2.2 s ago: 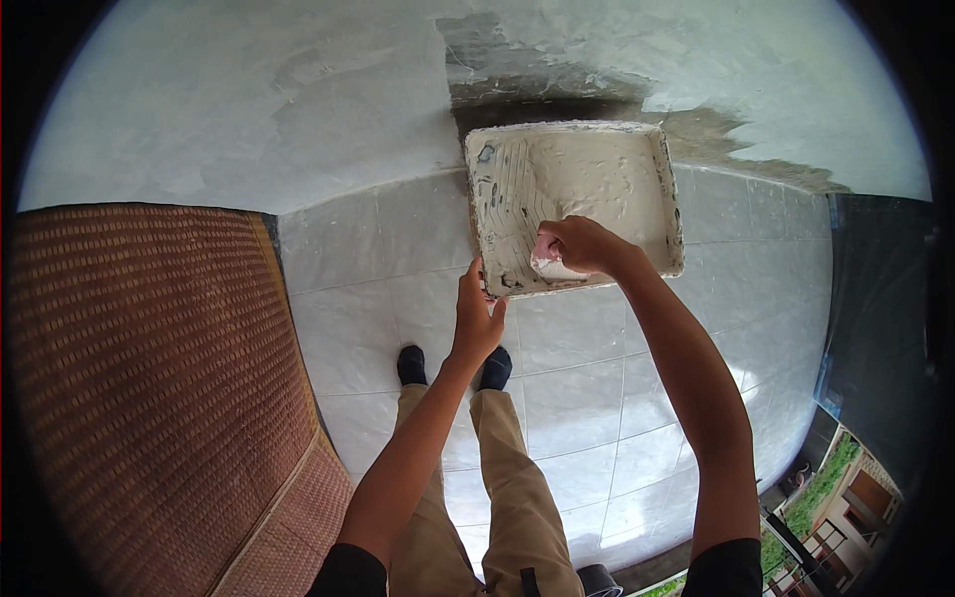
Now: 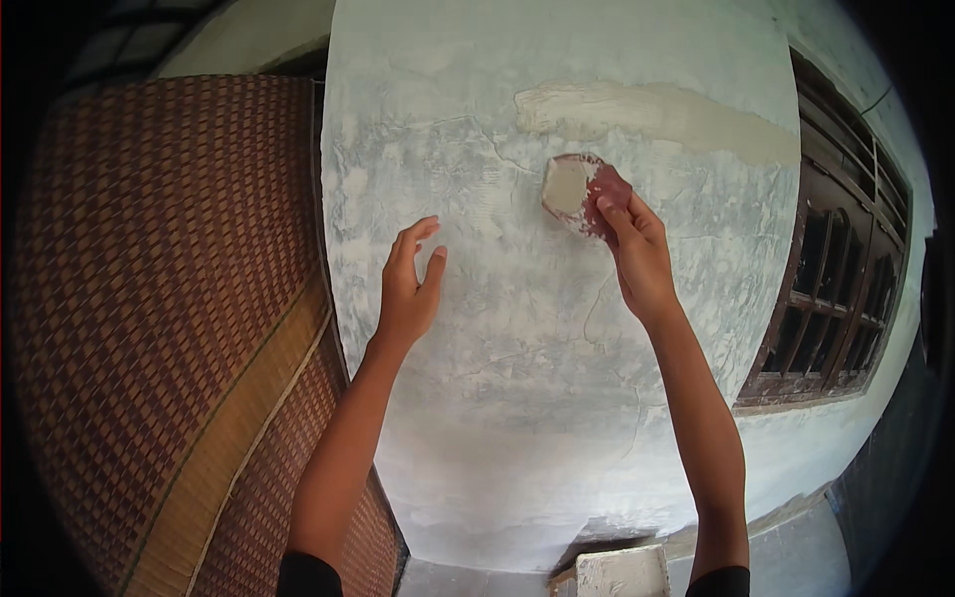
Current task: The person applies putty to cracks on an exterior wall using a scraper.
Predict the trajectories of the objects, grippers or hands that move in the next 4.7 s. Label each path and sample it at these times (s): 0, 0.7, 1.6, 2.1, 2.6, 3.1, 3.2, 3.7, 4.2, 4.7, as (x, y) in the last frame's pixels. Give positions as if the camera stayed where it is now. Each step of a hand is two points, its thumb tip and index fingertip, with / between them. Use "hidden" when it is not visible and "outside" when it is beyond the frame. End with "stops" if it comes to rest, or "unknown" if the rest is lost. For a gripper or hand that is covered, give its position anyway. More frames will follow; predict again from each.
red plastic putty scraper: (586, 196) (504, 120) (509, 134) (509, 175) (536, 123) (528, 105) (526, 108) (528, 103) (547, 104) (576, 97)
left hand: (440, 254)/(436, 224) (440, 194)/(431, 159) (443, 198)/(434, 162) (443, 190)/(435, 155) unknown
right hand: (605, 204)/(593, 184) (513, 148)/(498, 117) (518, 155)/(508, 135) (518, 197)/(510, 182) (532, 119)/(541, 111) (525, 92)/(545, 78) (526, 94)/(544, 79) (542, 87)/(551, 69) (557, 86)/(567, 71) (577, 78)/(587, 65)

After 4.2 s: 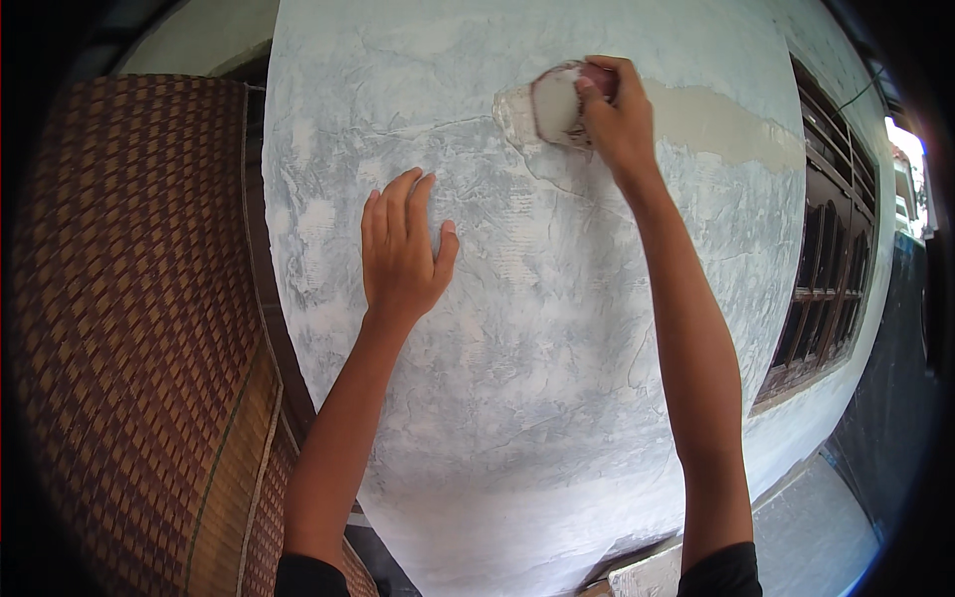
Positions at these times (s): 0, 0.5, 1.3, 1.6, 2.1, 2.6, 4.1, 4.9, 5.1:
red plastic putty scraper: (571, 103) (607, 96) (621, 94) (609, 94) (636, 87) (565, 82) (618, 86) (609, 86) (559, 101)
right hand: (587, 81)/(597, 63) (611, 72)/(621, 57) (622, 73)/(631, 59) (617, 71)/(627, 58) (645, 66)/(653, 54) (589, 60)/(595, 43) (629, 65)/(634, 54) (624, 68)/(630, 55) (578, 79)/(582, 63)

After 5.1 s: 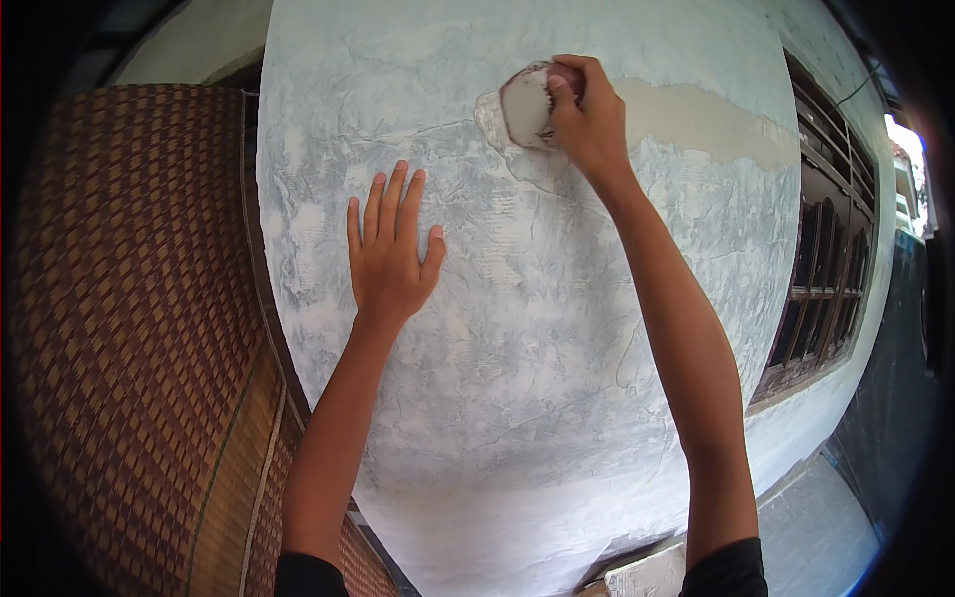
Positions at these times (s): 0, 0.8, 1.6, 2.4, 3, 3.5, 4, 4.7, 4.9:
red plastic putty scraper: (540, 103) (597, 94) (622, 98) (642, 98) (571, 88) (584, 83) (612, 99) (643, 103) (644, 109)
right hand: (558, 81)/(562, 65) (607, 70)/(612, 58) (632, 78)/(639, 68) (654, 78)/(656, 66) (595, 64)/(599, 49) (618, 59)/(612, 50) (648, 75)/(644, 65) (670, 82)/(664, 72) (665, 86)/(659, 78)

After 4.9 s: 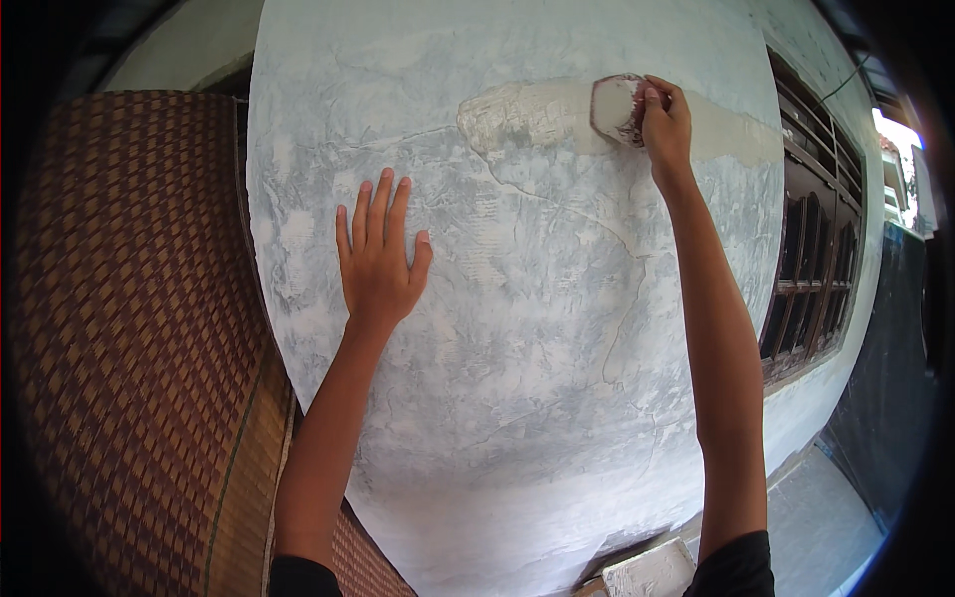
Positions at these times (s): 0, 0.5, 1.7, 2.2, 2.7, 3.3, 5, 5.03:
red plastic putty scraper: (627, 110) (623, 108) (582, 107) (522, 103) (505, 114) (597, 105) (542, 102) (561, 100)
right hand: (648, 87)/(642, 79) (652, 91)/(649, 82) (596, 80)/(593, 69) (553, 76)/(549, 65) (531, 82)/(528, 68) (612, 78)/(608, 69) (563, 72)/(561, 61) (583, 71)/(581, 61)

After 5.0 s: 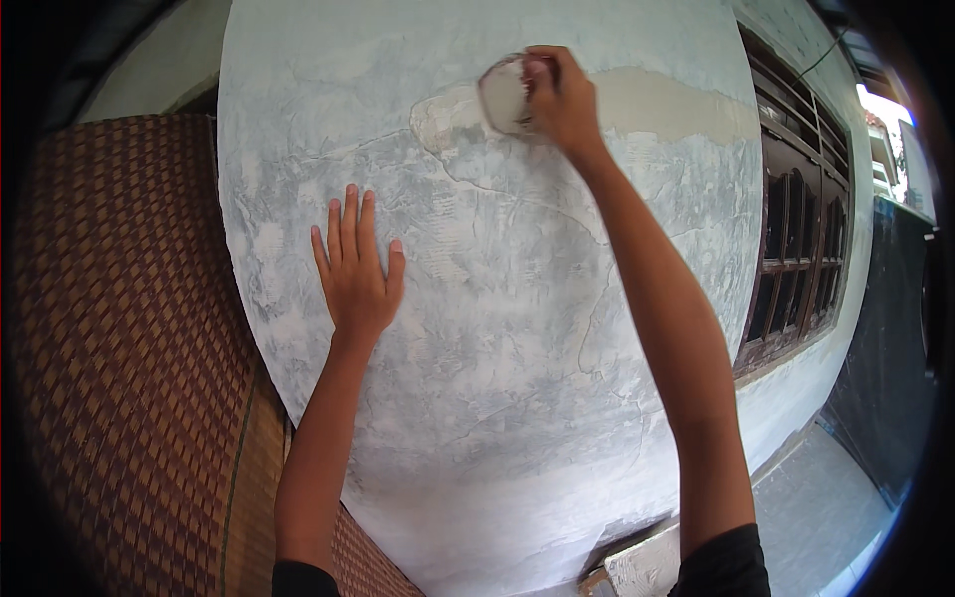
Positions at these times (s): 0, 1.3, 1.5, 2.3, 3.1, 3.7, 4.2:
red plastic putty scraper: (518, 93) (689, 156) (678, 209) (693, 472) (674, 570) (651, 570) (644, 589)
left hand: (391, 243)/(367, 194) (409, 259)/(385, 213) (440, 293)/(414, 248) (564, 504)/(567, 497) outside outside outside
right hand: (537, 61)/(535, 52) (709, 147)/(708, 138) (697, 201)/(693, 192) (709, 463)/(702, 456) (680, 564)/(681, 560) (656, 566)/(654, 563) (648, 585)/(646, 582)

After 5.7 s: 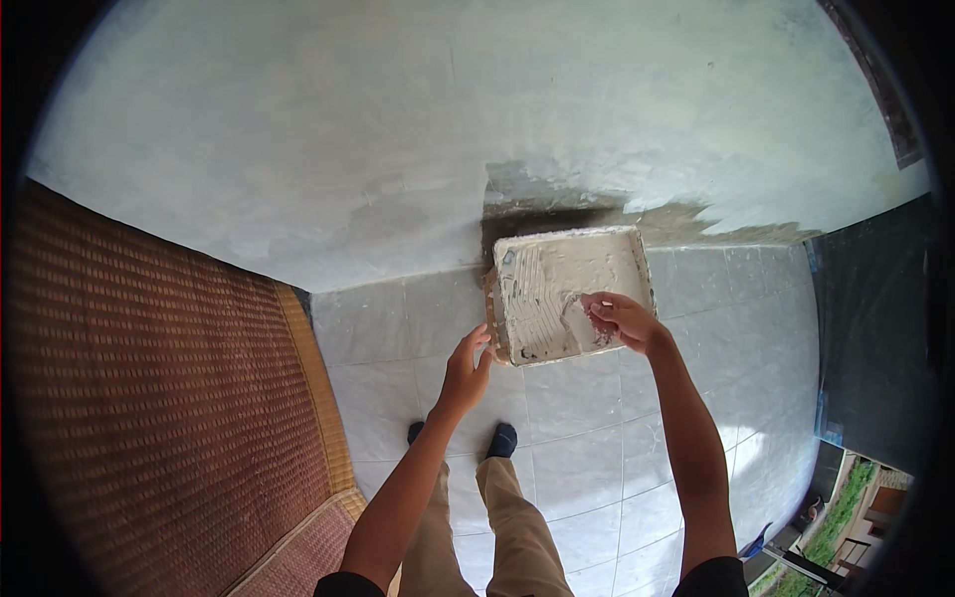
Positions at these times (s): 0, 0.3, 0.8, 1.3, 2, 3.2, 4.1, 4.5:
red plastic putty scraper: (591, 321) (578, 257) hidden hidden hidden hidden hidden hidden
left hand: (489, 351)/(483, 326) (395, 286)/(395, 247) unknown
right hand: (592, 308)/(580, 304) (593, 258)/(573, 232) unknown

